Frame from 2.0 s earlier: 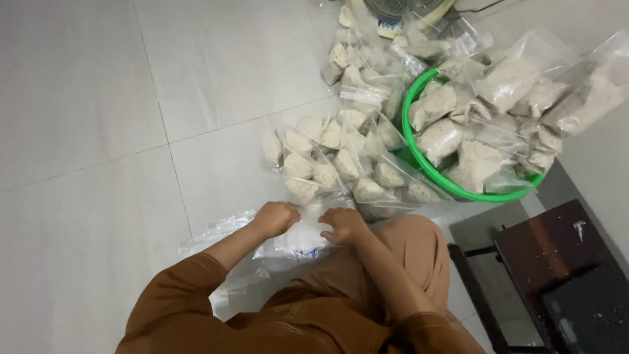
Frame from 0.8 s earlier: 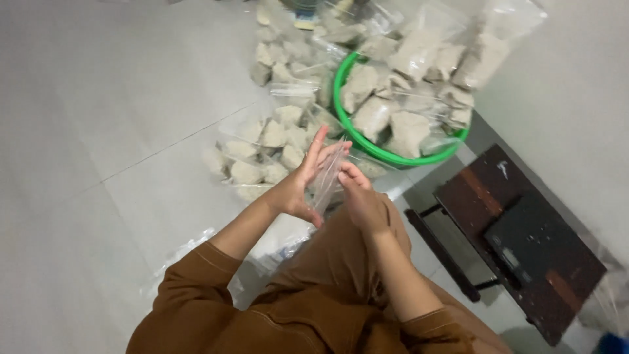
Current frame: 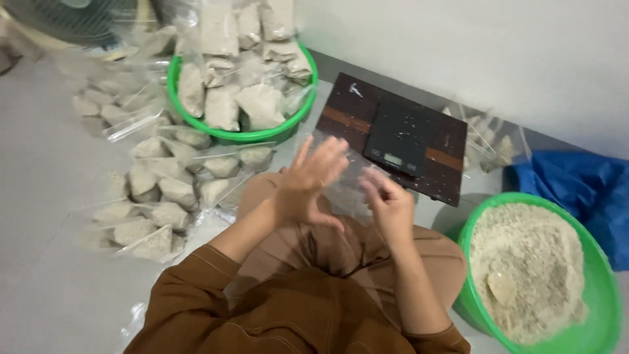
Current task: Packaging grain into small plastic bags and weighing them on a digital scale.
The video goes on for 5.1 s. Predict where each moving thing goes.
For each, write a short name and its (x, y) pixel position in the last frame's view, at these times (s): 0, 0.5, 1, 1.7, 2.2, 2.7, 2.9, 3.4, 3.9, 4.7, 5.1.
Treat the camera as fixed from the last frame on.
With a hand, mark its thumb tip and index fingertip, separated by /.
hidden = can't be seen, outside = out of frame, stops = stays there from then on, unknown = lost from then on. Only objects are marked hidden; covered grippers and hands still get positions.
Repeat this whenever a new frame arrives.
clear plastic zip bag: (346, 187) (404, 190) (412, 196) (420, 203) (423, 206) (448, 212) (445, 212) (467, 217) (490, 251) (534, 246) (516, 250)
cream plastic spoon: (506, 298) (506, 298) (506, 298) (506, 298) (506, 298) (506, 298) hidden hidden hidden (534, 298) (501, 270)
left hand: (348, 233)/(352, 159) (371, 165)/(370, 149) (379, 167)/(379, 156) (390, 176)/(387, 166) (393, 171)/(389, 172) (405, 191)/(400, 183) (407, 193)/(401, 189) (445, 196)/(444, 169) (473, 259)/(525, 233) (539, 274)/(538, 226) (521, 279)/(524, 231)
right hand: (363, 185)/(368, 170) (433, 212)/(440, 200) (442, 220)/(449, 209) (443, 228)/(450, 218) (454, 231)/(461, 222) (482, 240)/(489, 228) (485, 238)/(492, 230) (502, 245)/(511, 240) (527, 278)/(529, 265) (541, 316)/(538, 320) (508, 268)/(502, 277)

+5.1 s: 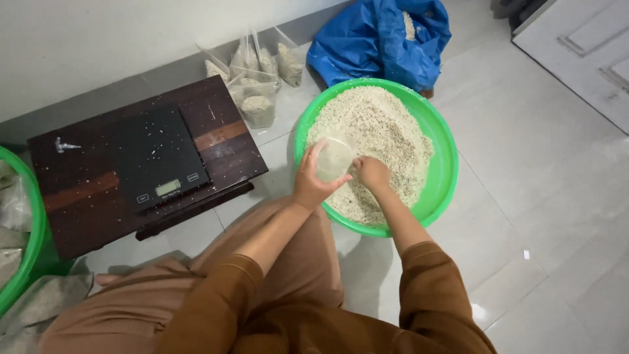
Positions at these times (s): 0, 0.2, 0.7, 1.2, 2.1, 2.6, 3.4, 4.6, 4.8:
clear plastic zip bag: (332, 161) (343, 164) (356, 160) (358, 161) (354, 161) (354, 160) (356, 160) (350, 157) (348, 156)
cream plastic spoon: (354, 167) (363, 169) (406, 153) (397, 152) (401, 164) (383, 196) (406, 152) (387, 191) (378, 202)
left hand: (353, 180)/(324, 141) (363, 194)/(333, 143) (375, 180)/(348, 135) (372, 179)/(351, 141) (368, 175)/(346, 141) (368, 175)/(344, 140) (365, 177)/(346, 142) (361, 171)/(339, 145) (360, 169)/(336, 144)
right hand: (357, 161)/(361, 170) (367, 167)/(364, 174) (428, 153)/(422, 161) (415, 166)/(419, 169) (417, 178)/(416, 181) (390, 192)/(388, 196) (424, 164)/(418, 168) (400, 191)/(402, 195) (382, 198)/(386, 202)

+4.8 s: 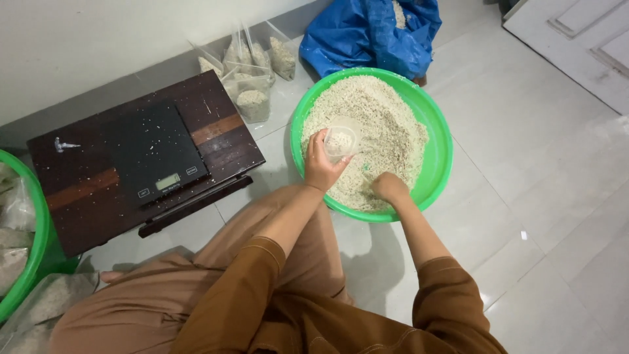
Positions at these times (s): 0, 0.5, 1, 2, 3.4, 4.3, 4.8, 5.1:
cream plastic spoon: (371, 189) (378, 164) (391, 134) (389, 165) (372, 191) (372, 191) (383, 186) (378, 181)
left hand: (351, 155)/(327, 131) (352, 157)/(330, 128) (351, 160)/(334, 131) (351, 159)/(333, 131) (363, 175)/(324, 123) (358, 160)/(333, 124) stops
right hand: (375, 185)/(378, 188) (390, 173)/(386, 175) (409, 146)/(404, 149) (410, 165)/(407, 169) (367, 129)/(368, 130) (364, 140)/(367, 138) (394, 188)/(395, 188) (390, 182)/(393, 184)

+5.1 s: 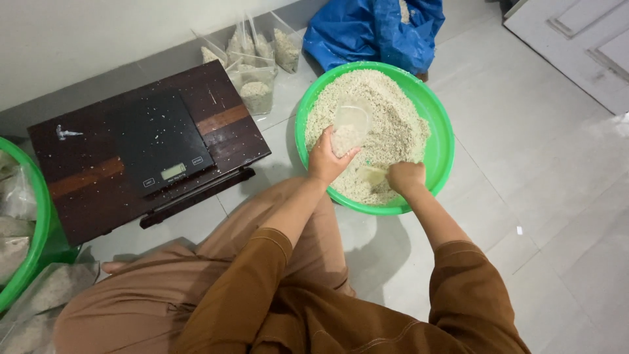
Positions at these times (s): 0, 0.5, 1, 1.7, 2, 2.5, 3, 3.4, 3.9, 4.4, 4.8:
clear plastic zip bag: (348, 133) (349, 134) (356, 135) (357, 134) (358, 133) (359, 134) (356, 130) (355, 133) (358, 136) (365, 135) (367, 134)
cream plastic spoon: (381, 175) (383, 175) (425, 120) (398, 117) (422, 114) (390, 123) (400, 178) (390, 185) stops
left hand: (360, 151)/(335, 126) (359, 151)/(334, 127) (359, 154)/(340, 130) (357, 156)/(342, 132) (357, 155)/(342, 130) (356, 155)/(342, 132) (359, 151)/(338, 126) (358, 152)/(339, 127) (366, 164)/(343, 120) (365, 163)/(349, 124) (344, 139)/(347, 124)
right hand: (393, 176)/(396, 178) (395, 176)/(398, 183) (437, 135)/(437, 151) (417, 132)/(423, 145) (434, 135)/(437, 145) (410, 148)/(411, 141) (417, 172)/(417, 175) (385, 141)/(398, 120) (375, 131)/(377, 130) (383, 133)/(384, 133) (390, 132)/(392, 132)

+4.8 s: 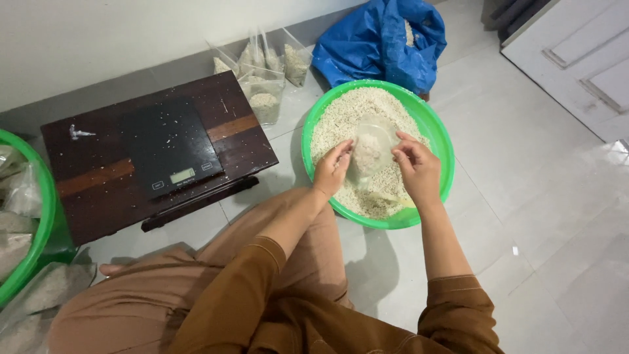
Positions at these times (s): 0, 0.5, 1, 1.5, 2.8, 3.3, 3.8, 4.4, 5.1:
clear plastic zip bag: (371, 150) (367, 160) (262, 119) (134, 122) (124, 127) (124, 127) (135, 127) (304, 141) (358, 157)
cream plastic spoon: (393, 202) (393, 202) (393, 202) (393, 202) (393, 202) (393, 202) (393, 202) (372, 180) (386, 178)
left hand: (348, 154)/(352, 140) (354, 149)/(355, 141) (245, 106)/(244, 101) (119, 120)/(115, 111) (111, 243)/(102, 226) (116, 243)/(107, 226) (198, 156)/(107, 136) (294, 167)/(290, 122) (341, 135)/(347, 135)
right hand: (394, 149)/(396, 149) (388, 154)/(390, 154) (302, 97)/(304, 99) (166, 99)/(155, 63) (224, 200)/(216, 191) (226, 198)/(220, 197) (186, 123)/(180, 105) (367, 182)/(366, 170) (392, 188)/(393, 185)

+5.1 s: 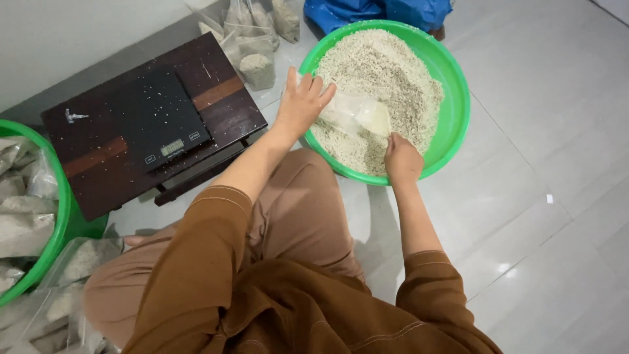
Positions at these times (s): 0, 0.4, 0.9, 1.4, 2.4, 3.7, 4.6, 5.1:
clear plastic zip bag: (340, 109) (334, 110) (333, 106) (331, 107) (340, 83) (350, 101) (100, 104) (101, 102)
cream plastic spoon: (384, 131) (374, 135) (373, 134) (372, 135) (383, 125) (372, 146) stops
left hand: (324, 87)/(330, 86) (321, 88)/(328, 86) (316, 94)/(328, 80) (323, 86)/(331, 85) (325, 113)/(317, 72) (330, 91)/(330, 74) (57, 113)/(53, 102) (102, 215)/(93, 205)
right hand: (390, 141)/(392, 138) (383, 144)/(383, 140) (384, 144)/(383, 140) (381, 143)/(382, 140) (389, 141)/(392, 132) (374, 98)/(373, 96) (133, 79)/(128, 76) (198, 159)/(189, 144)

